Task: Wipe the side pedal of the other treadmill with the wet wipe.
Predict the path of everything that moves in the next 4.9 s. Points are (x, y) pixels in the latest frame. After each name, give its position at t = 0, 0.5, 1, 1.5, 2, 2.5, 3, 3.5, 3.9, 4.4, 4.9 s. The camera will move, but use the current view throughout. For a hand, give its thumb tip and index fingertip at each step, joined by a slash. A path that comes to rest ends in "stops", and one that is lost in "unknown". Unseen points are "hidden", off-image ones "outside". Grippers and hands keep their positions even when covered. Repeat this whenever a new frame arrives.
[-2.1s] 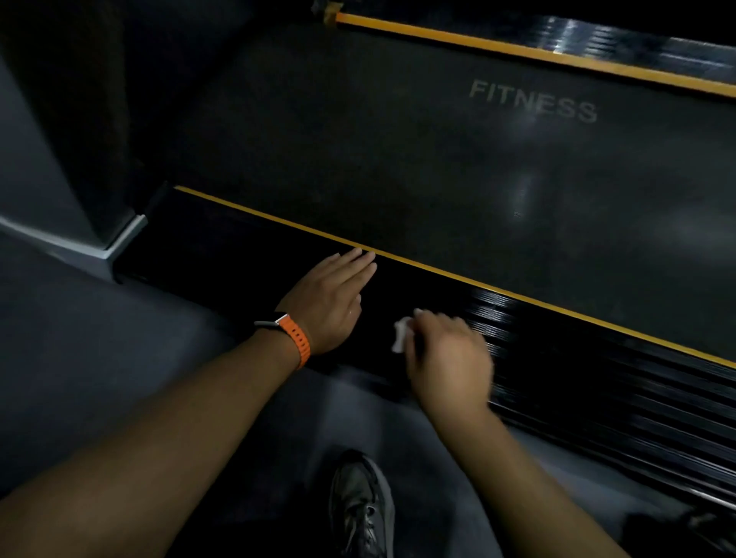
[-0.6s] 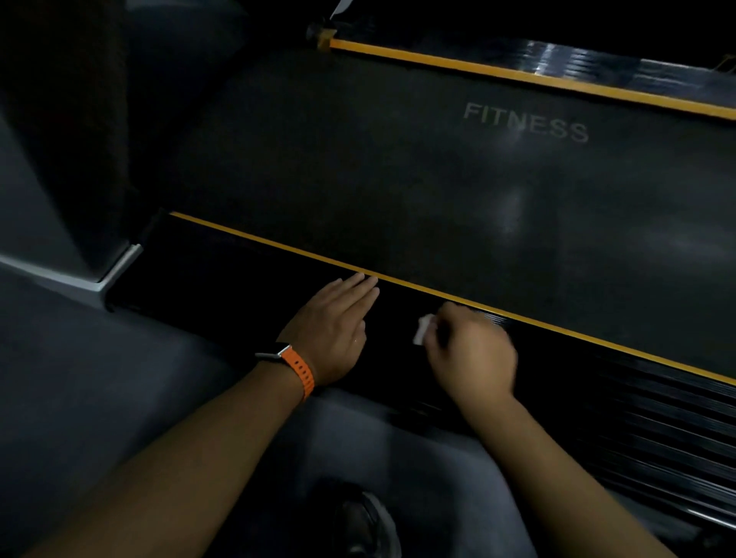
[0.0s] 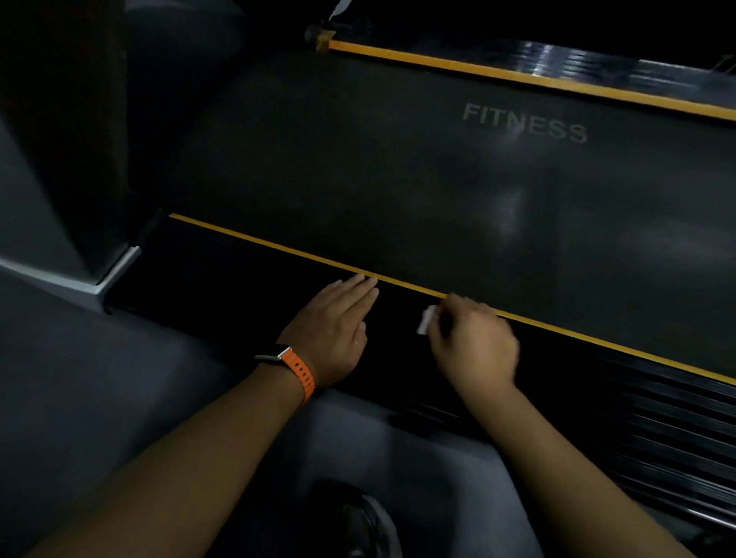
white wet wipe: (427, 320) (397, 293) (451, 311) (451, 327) (451, 343) (449, 359) (478, 381) (489, 403) (534, 435) (551, 444) (612, 458)
left hand: (361, 323)/(371, 291) (360, 324)/(371, 290) (370, 326)/(374, 291) (435, 354)/(439, 315) (440, 347)/(441, 315) (439, 350)/(439, 316) (436, 351)/(439, 315) (434, 352)/(439, 316) (437, 350)/(442, 314) (452, 358)/(451, 316) (508, 380)/(505, 332)
right hand: (448, 326)/(457, 333) (406, 293)/(410, 293) (471, 317)/(479, 324) (461, 335)/(471, 343) (462, 346)/(469, 352) (457, 364)/(464, 368) (478, 387)/(484, 390) (498, 416)/(504, 417) (543, 445)/(559, 455) (574, 455)/(579, 459) (630, 468)/(639, 483)

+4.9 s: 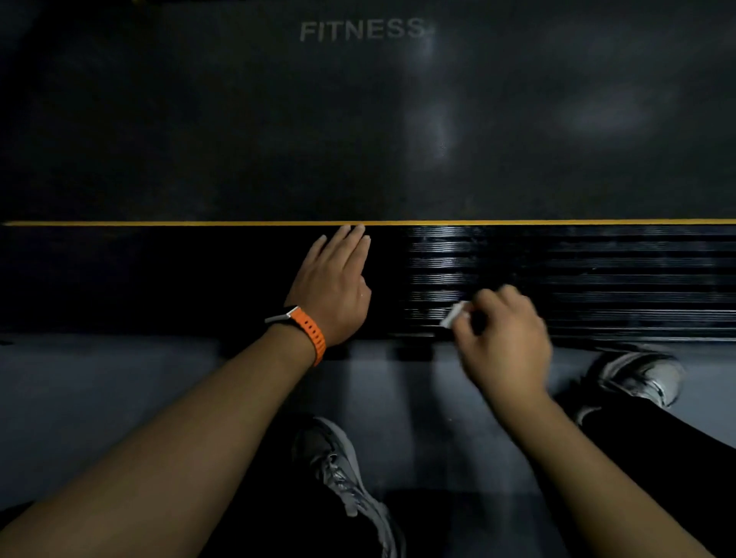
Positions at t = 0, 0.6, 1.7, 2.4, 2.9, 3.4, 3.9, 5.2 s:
white wet wipe: (453, 314) (475, 293) (464, 262) (400, 243) (451, 235) (512, 235) (548, 248) (445, 292)
left hand: (361, 279)/(361, 239) (360, 279)/(361, 239) (364, 278)/(362, 239) (365, 278)/(362, 239) (367, 279)/(366, 242) (368, 280)/(371, 244) (367, 281)/(369, 245) (411, 283)/(409, 246)
right hand: (466, 317)/(476, 326) (485, 297)/(496, 304) (468, 264)/(478, 271) (412, 240)/(419, 246) (451, 233)/(460, 237) (523, 232)/(529, 233) (551, 249)/(564, 260) (453, 299)/(462, 304)

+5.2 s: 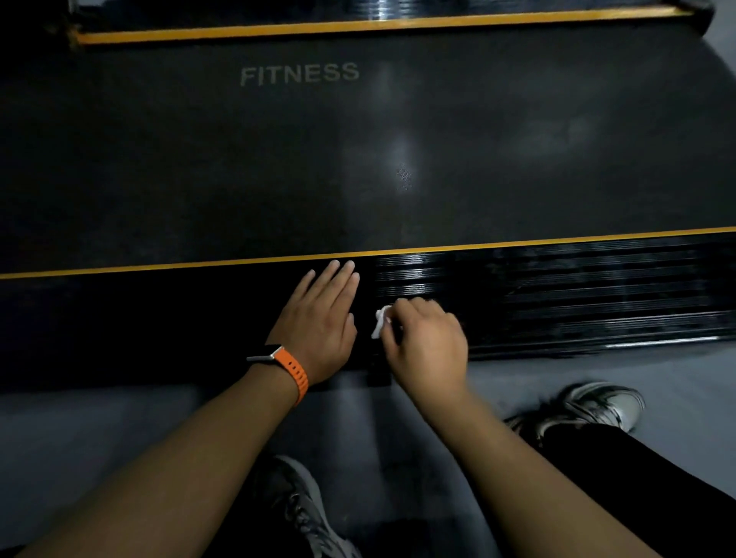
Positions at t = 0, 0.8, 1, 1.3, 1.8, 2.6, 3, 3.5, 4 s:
white wet wipe: (381, 321) (467, 330) (372, 349) (454, 343) (476, 334) (521, 323) (548, 311) (525, 299) (541, 292)
left hand: (349, 315)/(348, 278) (349, 314)/(349, 275) (348, 314)/(348, 277) (349, 313)/(350, 277) (415, 310)/(405, 271) (442, 303)/(434, 265) stops
right hand: (389, 327)/(397, 331) (480, 336)/(491, 346) (385, 355)/(390, 361) (469, 350)/(479, 359) (488, 338)/(499, 349) (532, 330)/(540, 338) (559, 317)/(572, 329) (539, 307)/(551, 316) (551, 298)/(563, 307)

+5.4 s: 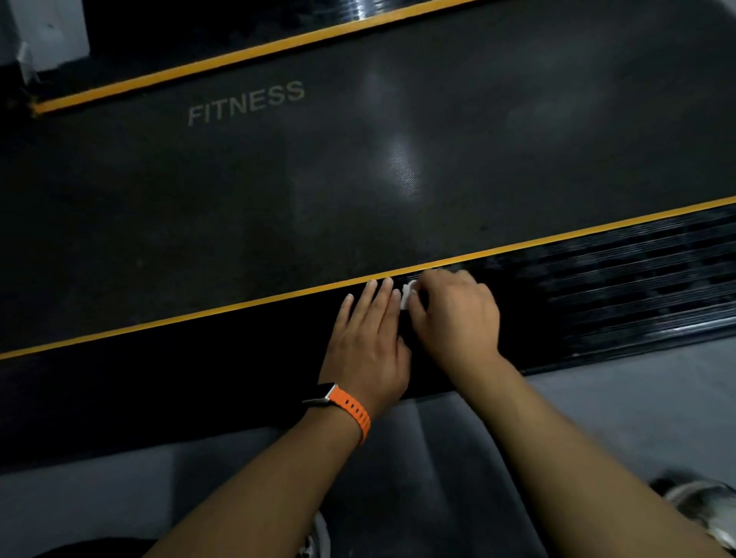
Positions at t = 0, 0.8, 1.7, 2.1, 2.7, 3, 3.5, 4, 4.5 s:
white wet wipe: (407, 295) (493, 257) (549, 250) (476, 281) (521, 272) (484, 289) (541, 280) (534, 282) (527, 301)
left hand: (398, 337)/(391, 292) (399, 336)/(391, 291) (452, 327)/(441, 281) stops
right hand: (414, 297)/(425, 303) (512, 260)/(524, 270) (567, 250)/(582, 257) (497, 289)/(511, 292) (546, 275)/(563, 281) (494, 299)/(508, 301) (542, 285)/(559, 294) (546, 288)/(560, 294) (529, 314)/(544, 320)

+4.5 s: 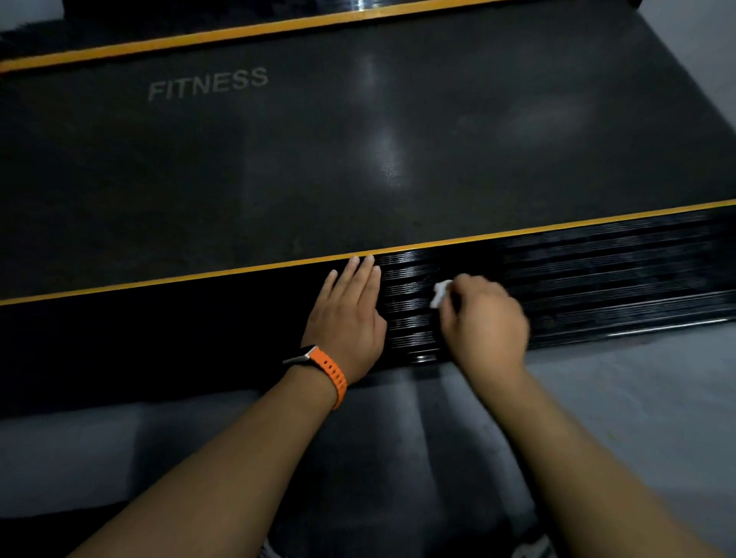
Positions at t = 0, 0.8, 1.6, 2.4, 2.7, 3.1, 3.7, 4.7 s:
white wet wipe: (440, 292) (490, 304) (413, 338) (557, 314) (571, 316) (506, 309) (558, 283) (544, 269)
left hand: (374, 309)/(371, 268) (390, 308)/(376, 269) (388, 309)/(375, 270) (467, 301)/(453, 258) (473, 300)/(463, 259) (479, 298)/(466, 256) (472, 299)/(463, 258) (469, 297)/(463, 259)
right hand: (442, 304)/(452, 310) (505, 313)/(516, 322) (435, 347)/(442, 351) (552, 320)/(568, 333) (578, 323)/(591, 335) (516, 317)/(531, 327) (568, 289)/(581, 299) (554, 275)/(570, 283)

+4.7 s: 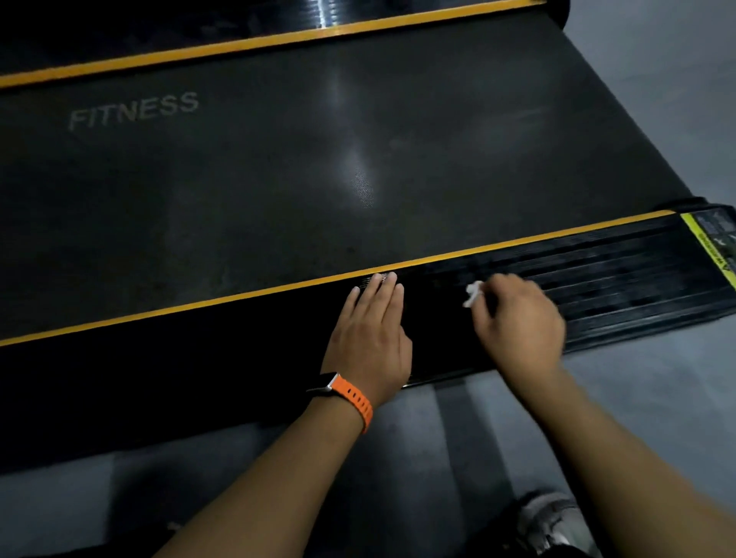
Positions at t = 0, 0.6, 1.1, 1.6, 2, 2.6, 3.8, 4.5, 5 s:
white wet wipe: (473, 293) (476, 283) (475, 272) (477, 262) (504, 256) (545, 245) (473, 279) (559, 264) (561, 272)
left hand: (398, 328)/(394, 286) (402, 326)/(393, 286) (404, 325)/(393, 288) (404, 324)/(394, 288) (406, 325)/(394, 286) (420, 319)/(407, 282) (462, 314)/(445, 273) stops
right hand: (482, 299)/(496, 308) (486, 285)/(502, 293) (475, 273)/(486, 281) (489, 261)/(499, 265) (516, 255)/(517, 258) (558, 246)/(562, 246) (483, 283)/(488, 285) (572, 268)/(576, 267) (576, 277)/(581, 279)

